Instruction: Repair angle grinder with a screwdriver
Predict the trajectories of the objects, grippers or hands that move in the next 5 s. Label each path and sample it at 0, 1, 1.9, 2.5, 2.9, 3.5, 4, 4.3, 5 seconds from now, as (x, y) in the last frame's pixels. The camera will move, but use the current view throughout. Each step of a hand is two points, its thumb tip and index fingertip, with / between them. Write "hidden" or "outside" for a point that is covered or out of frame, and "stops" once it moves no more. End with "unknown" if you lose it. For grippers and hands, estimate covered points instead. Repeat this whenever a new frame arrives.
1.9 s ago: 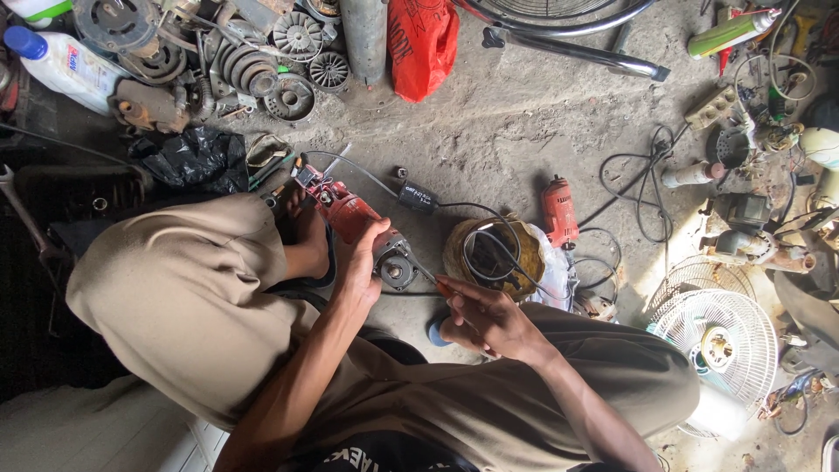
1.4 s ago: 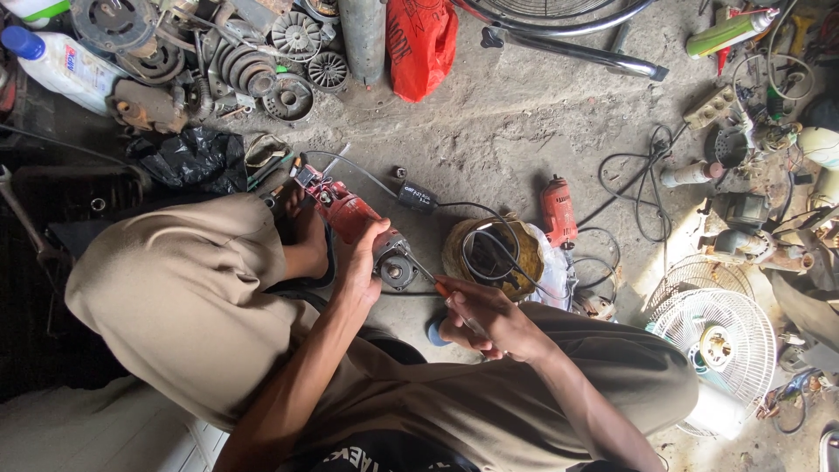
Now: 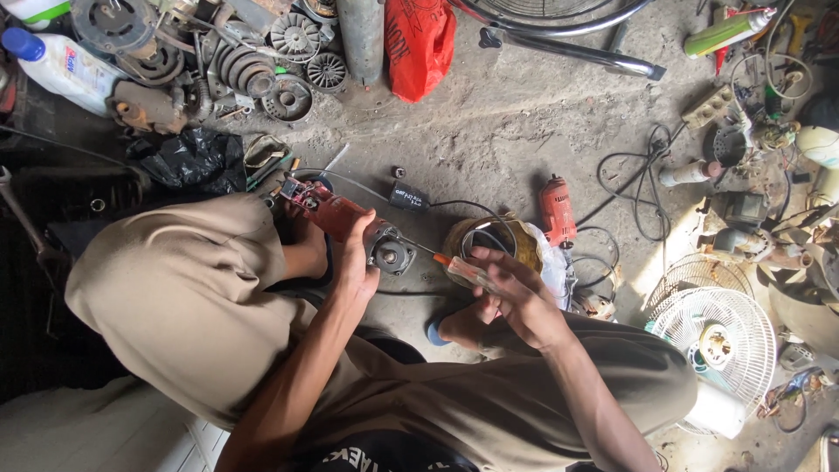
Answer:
right hand: (492, 271)/(475, 255) (473, 279)/(465, 280) (469, 278)/(462, 276) (479, 275)/(475, 287) (466, 284)/(468, 271) (469, 285)/(465, 270) (485, 275)/(501, 260) (508, 263)/(487, 262) (482, 285)/(496, 255)

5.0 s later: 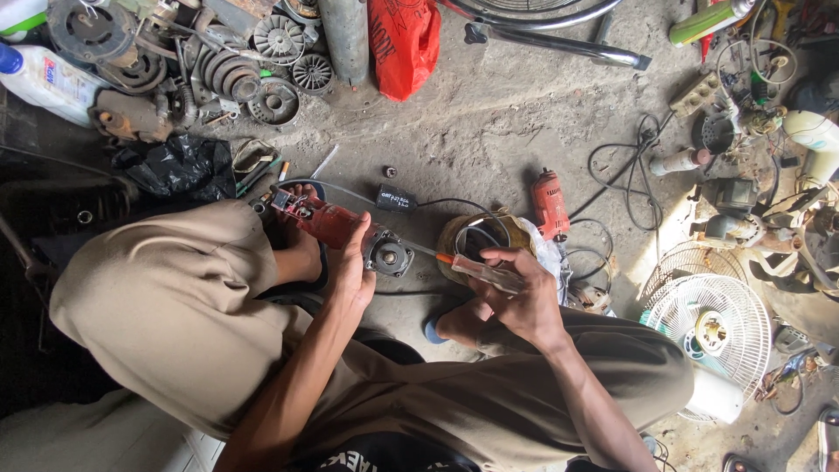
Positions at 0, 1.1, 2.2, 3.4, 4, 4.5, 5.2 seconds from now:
red angle grinder: (342, 227) (343, 227) (345, 230) (365, 244) (364, 274) (359, 261) (363, 260)
screwdriver with clear and orange handle: (450, 261) (450, 265) (456, 271) (439, 251) (420, 156) (408, 171) (407, 174)
left hand: (368, 214)/(352, 222) (369, 213)/(354, 222) (377, 216)/(355, 226) (401, 240)/(369, 246) (390, 271)/(390, 282) (378, 255)/(379, 262) (383, 253)/(383, 260)
right hand: (474, 282)/(487, 251) (472, 287)/(481, 252) (474, 287)/(465, 264) (432, 267)/(433, 269) (411, 169)/(404, 178) (400, 185)/(402, 194) (400, 182)/(405, 191)

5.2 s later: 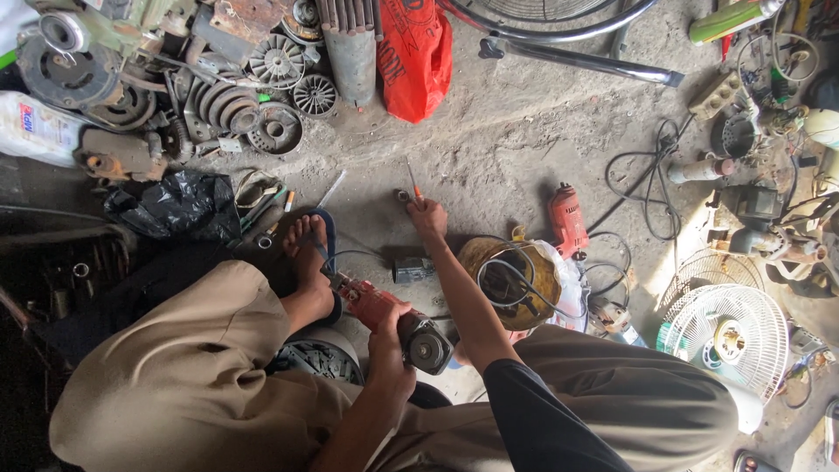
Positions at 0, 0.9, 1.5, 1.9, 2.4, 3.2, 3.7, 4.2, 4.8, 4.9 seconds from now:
red angle grinder: (384, 315) (348, 319) (364, 254) (366, 261) (366, 264) (362, 265) (365, 265) (359, 266) (366, 269) (367, 272)
screwdriver with clear and orange handle: (417, 194) (473, 360) (487, 352) (481, 348) (478, 345) (473, 339) (472, 352) (466, 347) (478, 340) (478, 340)
left hand: (406, 307)/(405, 311) (329, 285)/(342, 292) (380, 226)/(388, 231) (382, 241)/(380, 244) (384, 245)/(381, 248) (386, 251)/(360, 265) (391, 256)/(359, 272) (391, 250)/(354, 268) (389, 257)/(367, 277) (391, 257)/(374, 274)
right hand: (410, 204)/(415, 211) (500, 386)/(486, 346) (506, 367)/(503, 358) (502, 362)/(495, 354) (498, 362)/(491, 350) (502, 350)/(488, 332) (491, 363)/(469, 345) (478, 366)/(462, 343) (524, 352)/(512, 327) (534, 336)/(511, 324)

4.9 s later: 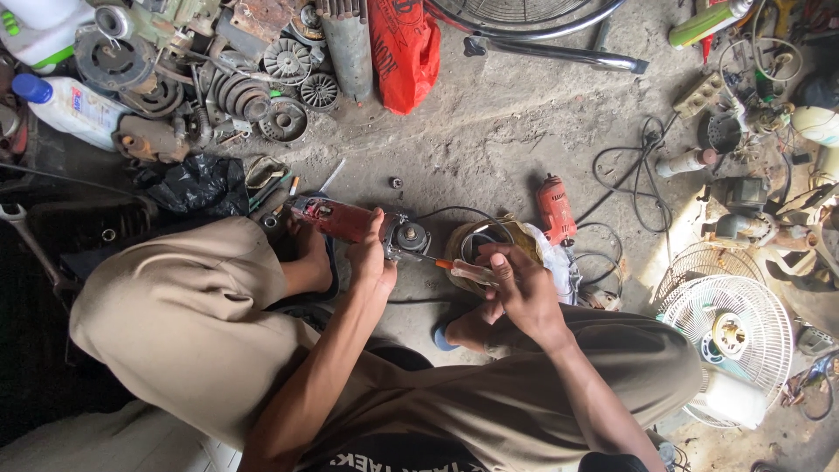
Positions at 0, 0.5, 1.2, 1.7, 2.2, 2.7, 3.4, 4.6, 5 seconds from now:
right hand: (496, 259)/(479, 254) (481, 274)/(499, 259) (480, 276)/(491, 254) (478, 277)/(490, 247) (473, 279)/(481, 261) (480, 280)/(496, 253) (480, 288)/(482, 266) (472, 288)/(486, 252) (472, 287)/(480, 260)

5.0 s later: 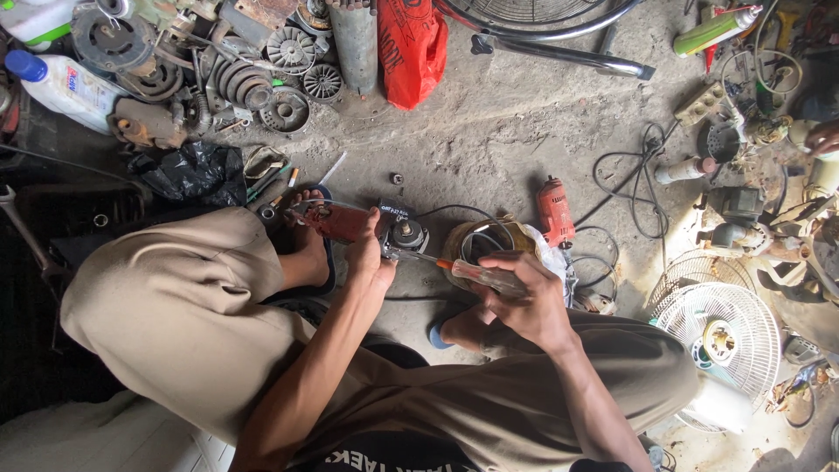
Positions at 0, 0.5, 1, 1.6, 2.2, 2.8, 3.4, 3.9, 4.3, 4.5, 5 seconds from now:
red angle grinder: (358, 226) (358, 226) (357, 227) (357, 227) (360, 227) (367, 232) (381, 219) (385, 210) (375, 247) (372, 258) (357, 279)
screwdriver with clear and orange handle: (450, 266) (451, 265) (450, 268) (450, 268) (461, 270) (461, 270) (468, 260) (463, 241) (443, 278) (440, 290) (411, 296)
left hand: (377, 203)/(370, 230) (377, 204)/(372, 229) (379, 203)/(368, 234) (380, 201)/(369, 231) (387, 207)/(383, 219) (384, 208)/(390, 215) (387, 203)/(395, 204) (403, 221)/(402, 206) (390, 258)/(386, 233) (383, 274)/(384, 242) (366, 279)/(380, 268)
right hand: (475, 286)/(484, 259) (481, 284)/(485, 258) (481, 280)/(478, 260) (476, 287)/(469, 267) (490, 286)/(476, 266) (482, 288)/(478, 263) (450, 280)/(449, 279) (439, 236)/(435, 250) (403, 289)/(418, 308) (399, 306)/(417, 325) (401, 320)/(398, 329)

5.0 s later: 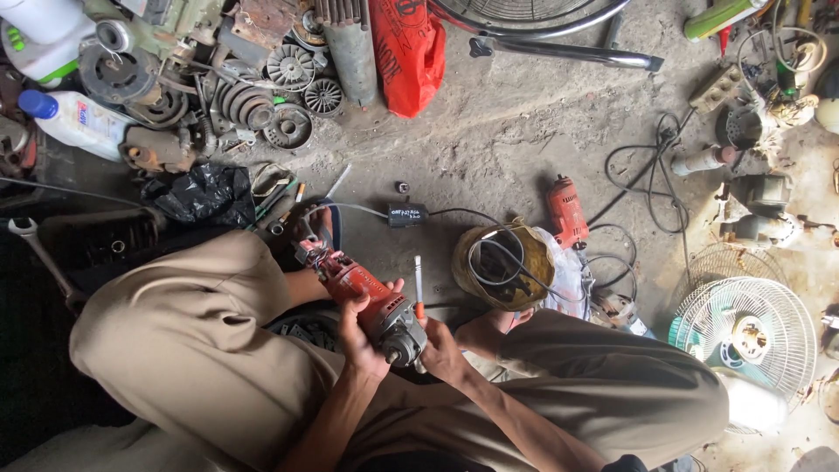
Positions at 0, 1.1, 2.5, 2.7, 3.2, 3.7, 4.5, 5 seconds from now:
red angle grinder: (363, 296) (375, 292) (382, 269) (387, 246) (367, 244) (375, 239) (346, 273) (351, 268)
screwdriver with clear and orange handle: (419, 309) (422, 193) (460, 195) (461, 230) (460, 258) (468, 248) (489, 234) (460, 245)
left hand: (371, 296)/(386, 283) (378, 289)/(392, 287) (379, 249)/(379, 256) (375, 215)/(385, 229) (349, 217)/(359, 225) (366, 219)/(392, 221) (349, 258)/(356, 248) (357, 246)/(360, 248)
right hand: (410, 334)/(408, 344) (424, 200)/(427, 207) (446, 208)/(446, 215) (470, 239)/(463, 236) (474, 285)/(466, 256) (474, 276)/(475, 242) (492, 259)/(496, 230) (474, 268)/(470, 242)

